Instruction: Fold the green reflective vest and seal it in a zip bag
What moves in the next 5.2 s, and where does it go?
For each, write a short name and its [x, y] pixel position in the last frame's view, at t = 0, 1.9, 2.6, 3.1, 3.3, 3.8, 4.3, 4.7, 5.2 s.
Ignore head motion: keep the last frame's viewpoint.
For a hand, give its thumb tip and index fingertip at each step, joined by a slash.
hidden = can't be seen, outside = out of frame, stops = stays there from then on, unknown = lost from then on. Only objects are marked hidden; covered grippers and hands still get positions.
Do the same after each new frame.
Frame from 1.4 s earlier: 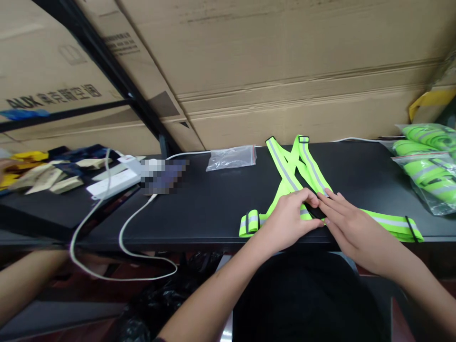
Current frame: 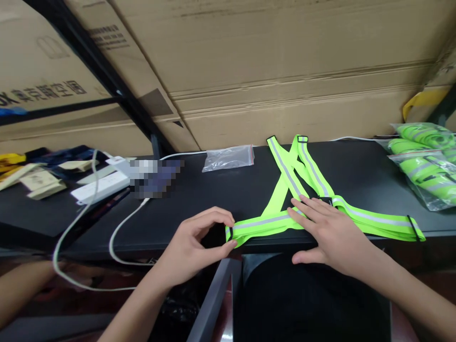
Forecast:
green reflective vest: [303, 199] [310, 196] [301, 196] [302, 198] [304, 196] [323, 188] [314, 183] [305, 193] [307, 209]
left hand: [235, 237]/[233, 230] [327, 234]/[333, 217] [308, 225]/[306, 225] [253, 242]/[256, 225] [259, 220]/[257, 202] [361, 199]/[367, 183] [350, 213]/[352, 207] [311, 233]/[314, 210] [297, 245]/[306, 233]
right hand: [292, 261]/[289, 211] [417, 196]/[395, 184] [320, 216]/[308, 208] [307, 243]/[314, 209] [306, 245]/[314, 210] [305, 249]/[318, 217] [350, 218]/[346, 208] [334, 242]/[329, 213] [347, 247]/[332, 235]

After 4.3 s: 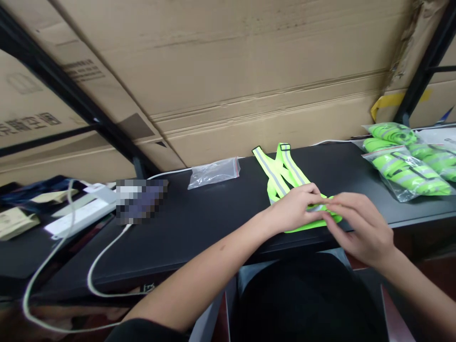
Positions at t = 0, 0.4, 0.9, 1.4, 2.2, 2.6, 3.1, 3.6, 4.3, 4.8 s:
green reflective vest: [294, 188] [286, 199] [288, 214] [282, 209] [286, 197] [284, 200] [288, 213] [289, 193] [293, 210] [289, 205]
left hand: [329, 213]/[331, 207] [294, 238]/[295, 214] [281, 251]/[288, 238] [277, 239]/[285, 229] [272, 203]/[276, 200] [284, 229]/[278, 208] [283, 244]/[280, 230] [279, 193]/[274, 197] [293, 243]/[287, 216] [292, 214]/[277, 223]
right hand: [327, 219]/[320, 209] [317, 243]/[309, 215] [328, 247]/[312, 237] [318, 241]/[312, 236] [293, 203]/[295, 200] [302, 229]/[296, 209] [310, 236]/[307, 225] [295, 191]/[301, 193] [309, 250]/[302, 205] [299, 217]/[314, 210]

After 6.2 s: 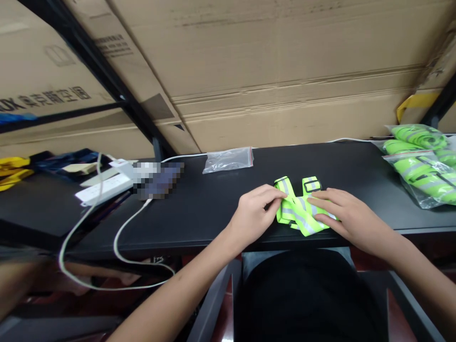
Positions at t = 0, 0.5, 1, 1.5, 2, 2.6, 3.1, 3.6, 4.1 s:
green reflective vest: [301, 209] [303, 209] [301, 209] [301, 209] [303, 210] [303, 222] [303, 195] [290, 198] [311, 224]
left hand: [281, 197]/[289, 199] [287, 195]/[292, 197] [287, 193]/[290, 193] [291, 189]/[290, 193] [294, 190]/[289, 196] [304, 244]/[299, 219] [291, 181]/[286, 187] [279, 175]/[283, 174] [253, 176]/[246, 162]
right hand: [317, 216]/[308, 202] [319, 215]/[307, 204] [320, 214]/[307, 204] [320, 215]/[306, 205] [318, 217]/[307, 205] [308, 241]/[309, 221] [292, 189]/[301, 184] [285, 212]/[277, 181] [306, 244]/[295, 219]

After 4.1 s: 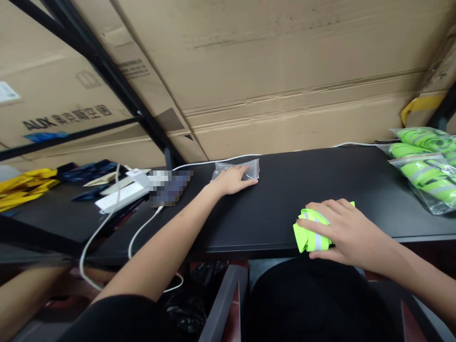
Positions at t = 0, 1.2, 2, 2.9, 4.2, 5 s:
green reflective vest: [317, 229] [318, 218] [322, 224] [327, 234] [295, 174] [288, 189]
clear zip bag: [239, 172] [269, 213] [277, 216] [275, 228] [287, 182] [286, 188]
left hand: [259, 181]/[252, 168] [310, 246]/[308, 192] [318, 248]/[315, 195] [313, 252]/[319, 213] [302, 181]/[298, 169] [291, 149]/[297, 147]
right hand: [312, 250]/[300, 224] [316, 229]/[307, 207] [324, 237]/[313, 209] [341, 244]/[324, 236] [301, 161]/[297, 144] [298, 164]/[287, 163]

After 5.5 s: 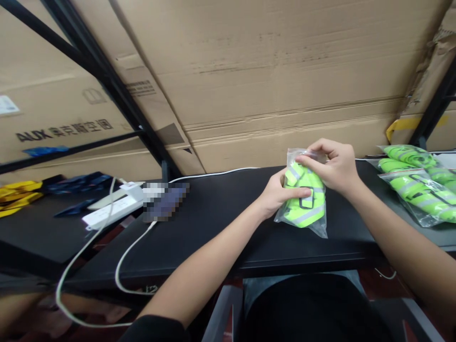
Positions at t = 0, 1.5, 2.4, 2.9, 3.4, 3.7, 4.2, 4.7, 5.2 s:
green reflective vest: [304, 195] [295, 199] [300, 203] [302, 206] [303, 210] [315, 201] [308, 205] [309, 214] [306, 209]
clear zip bag: [304, 195] [294, 196] [300, 200] [301, 203] [302, 206] [314, 197] [308, 202] [308, 209] [306, 206]
left hand: [311, 192]/[305, 174] [281, 165]/[286, 166] [287, 169]/[289, 170] [293, 173]/[293, 173] [296, 177]/[296, 176] [283, 171]/[287, 175] [286, 172]/[283, 177] [297, 178]/[294, 183] [293, 173]/[290, 181]
right hand: [300, 157]/[308, 160] [307, 167]/[310, 170] [301, 171]/[304, 174] [298, 175]/[301, 178] [299, 177]/[302, 178] [309, 169]/[314, 170] [304, 174]/[308, 174] [299, 180]/[301, 182] [307, 176]/[322, 178]

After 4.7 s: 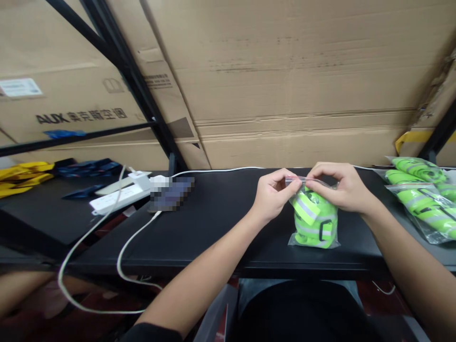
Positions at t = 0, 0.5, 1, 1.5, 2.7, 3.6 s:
green reflective vest: [315, 219] [312, 214] [307, 204] [356, 156] [309, 189] [293, 184]
clear zip bag: [314, 214] [312, 210] [305, 201] [353, 152] [305, 190] [291, 183]
left hand: [306, 182]/[302, 186] [302, 176]/[297, 184] [288, 173]/[287, 178] [292, 182]/[293, 182] [293, 187]/[295, 192] [293, 182]/[291, 187]
right hand: [307, 183]/[309, 186] [315, 181]/[329, 184] [301, 189]/[310, 176] [352, 169]/[354, 150] [319, 194]/[303, 181] [298, 185]/[300, 189]

